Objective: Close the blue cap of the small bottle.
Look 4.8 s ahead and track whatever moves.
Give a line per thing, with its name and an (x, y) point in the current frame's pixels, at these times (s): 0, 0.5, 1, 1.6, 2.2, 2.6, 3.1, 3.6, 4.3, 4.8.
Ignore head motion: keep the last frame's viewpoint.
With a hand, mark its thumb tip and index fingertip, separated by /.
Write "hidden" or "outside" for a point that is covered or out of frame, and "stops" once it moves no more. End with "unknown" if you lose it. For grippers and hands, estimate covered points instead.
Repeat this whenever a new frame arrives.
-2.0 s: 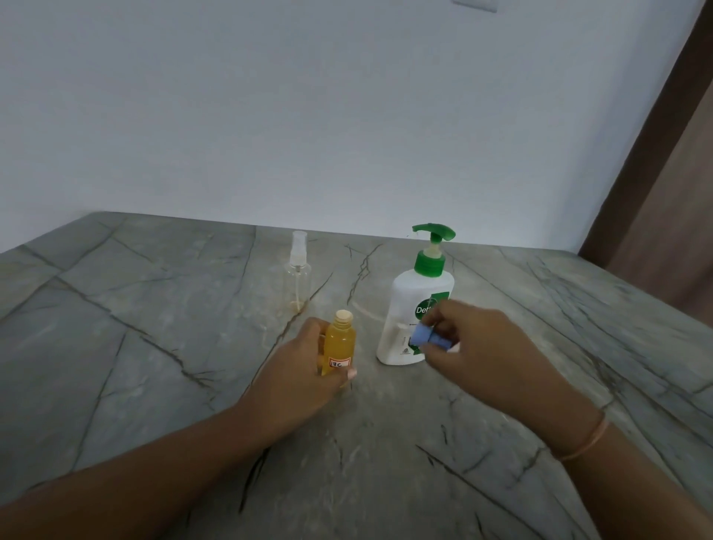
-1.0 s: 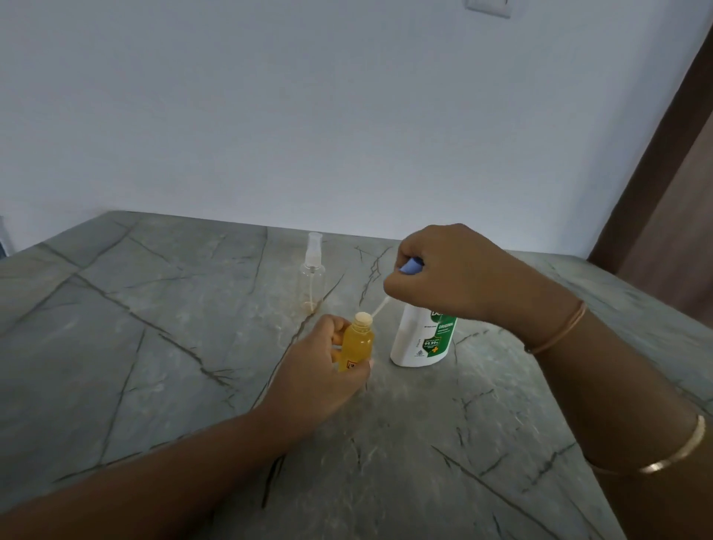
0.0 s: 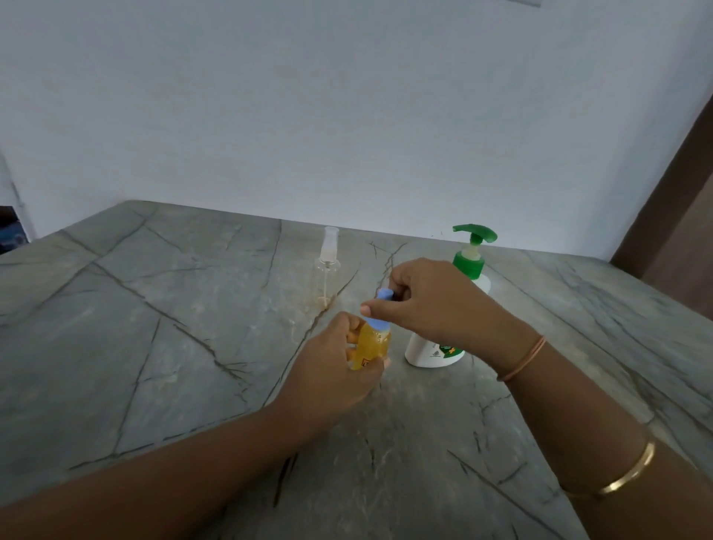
small yellow bottle: (370, 347) (373, 351) (372, 352) (373, 354) (368, 351) (373, 348) (373, 350) (373, 351) (369, 314) (361, 276)
blue spray cap: (381, 308) (381, 310) (381, 307) (382, 309) (375, 311) (380, 307) (380, 309) (384, 310) (379, 275) (369, 251)
left hand: (391, 347)/(367, 303) (395, 349)/(362, 312) (397, 350)/(365, 316) (399, 353)/(381, 322) (386, 348)/(382, 323) (390, 349)/(394, 337) (389, 364)/(393, 331) (390, 353)/(393, 328) (346, 324)/(328, 281) (321, 302)/(313, 277)
right hand: (357, 301)/(399, 310) (357, 299)/(375, 294) (357, 310)/(364, 260) (359, 323)/(379, 270) (353, 330)/(354, 300) (365, 317)/(364, 295) (372, 327)/(356, 302) (365, 321)/(368, 301) (361, 300)/(369, 293) (359, 281)/(363, 266)

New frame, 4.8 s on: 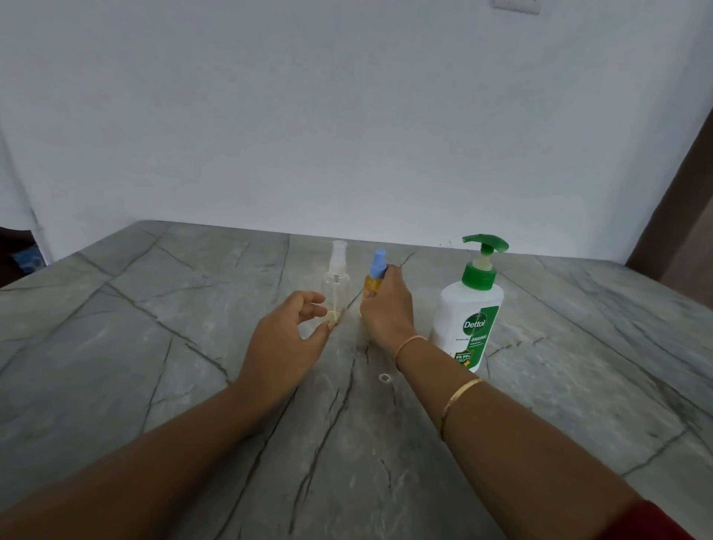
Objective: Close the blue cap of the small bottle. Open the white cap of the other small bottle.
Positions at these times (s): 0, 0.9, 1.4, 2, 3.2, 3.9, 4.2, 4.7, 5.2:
small clear bottle: (335, 296) (335, 293) (361, 343) (381, 375) (386, 375) stops
white spray cap: (338, 257) (338, 257) (369, 294) (395, 320) (400, 321) (400, 322) (399, 320) (400, 321) (403, 313)
left hand: (331, 318)/(323, 292) (357, 306)/(317, 270) (384, 354)/(367, 320) (401, 385)/(392, 338) (406, 390)/(396, 345) stops
right hand: (369, 294)/(372, 279) (368, 322)/(370, 282) (382, 316)/(386, 269) (375, 336)/(369, 315) (376, 338)/(397, 298) (385, 337)/(402, 262) (378, 335)/(388, 272) (382, 321)/(376, 261) (368, 319)/(366, 270)

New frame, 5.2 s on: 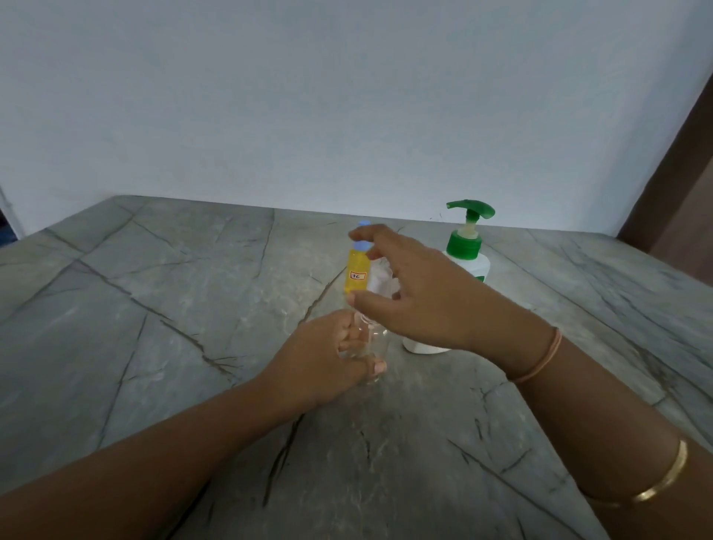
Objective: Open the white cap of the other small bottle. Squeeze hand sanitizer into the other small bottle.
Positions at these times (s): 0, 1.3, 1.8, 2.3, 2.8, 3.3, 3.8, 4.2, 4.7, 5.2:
small clear bottle: (369, 346) (370, 344) (370, 345) (370, 342) (369, 341) (369, 340) (398, 288) (413, 242) stops
white spray cap: (380, 282) (376, 289) (375, 292) (399, 266) (491, 337) (468, 358) stops
left hand: (391, 364)/(377, 322) (389, 362)/(377, 320) (390, 363)/(375, 314) (389, 367)/(379, 319) (389, 368)/(381, 315) (390, 368)/(379, 313) (415, 309)/(398, 266) (431, 259)/(414, 218) (428, 257)/(411, 209) (421, 265)/(398, 216)
right hand: (345, 289)/(344, 239) (349, 292)/(371, 292) (359, 311)/(331, 274) (373, 250)/(392, 261) (485, 333)/(492, 330) (447, 359)/(456, 344) (507, 216)/(504, 200) (474, 206)/(461, 198) (476, 231)/(460, 217) (479, 221)/(464, 207)

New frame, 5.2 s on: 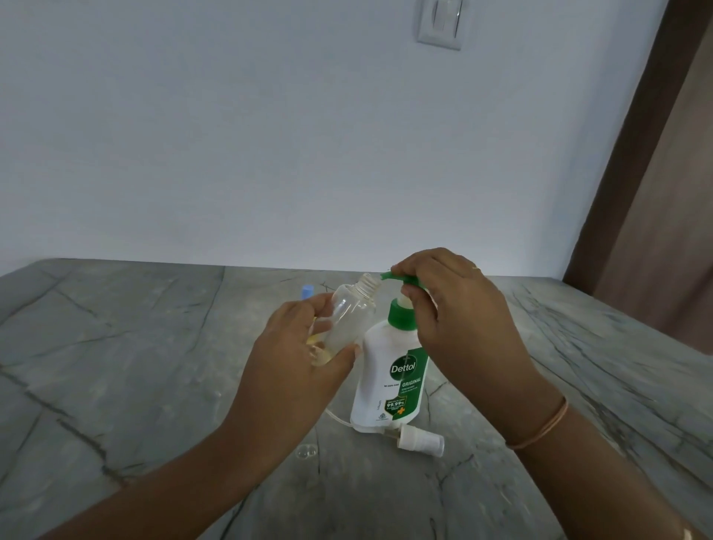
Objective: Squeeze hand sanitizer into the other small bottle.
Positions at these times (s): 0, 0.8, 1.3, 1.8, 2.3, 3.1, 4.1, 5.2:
left hand: (360, 340)/(335, 287) (359, 342)/(335, 293) (356, 344)/(338, 295) (360, 347)/(339, 298) (362, 345)/(337, 292) (355, 344)/(335, 294) (360, 346)/(337, 299) (359, 349)/(333, 301)
right hand: (418, 289)/(402, 275) (416, 290)/(404, 279) (411, 290)/(400, 282) (409, 299)/(401, 292) (411, 289)/(404, 283) (409, 291)/(400, 290) (406, 288)/(397, 284) (405, 290)/(398, 292)

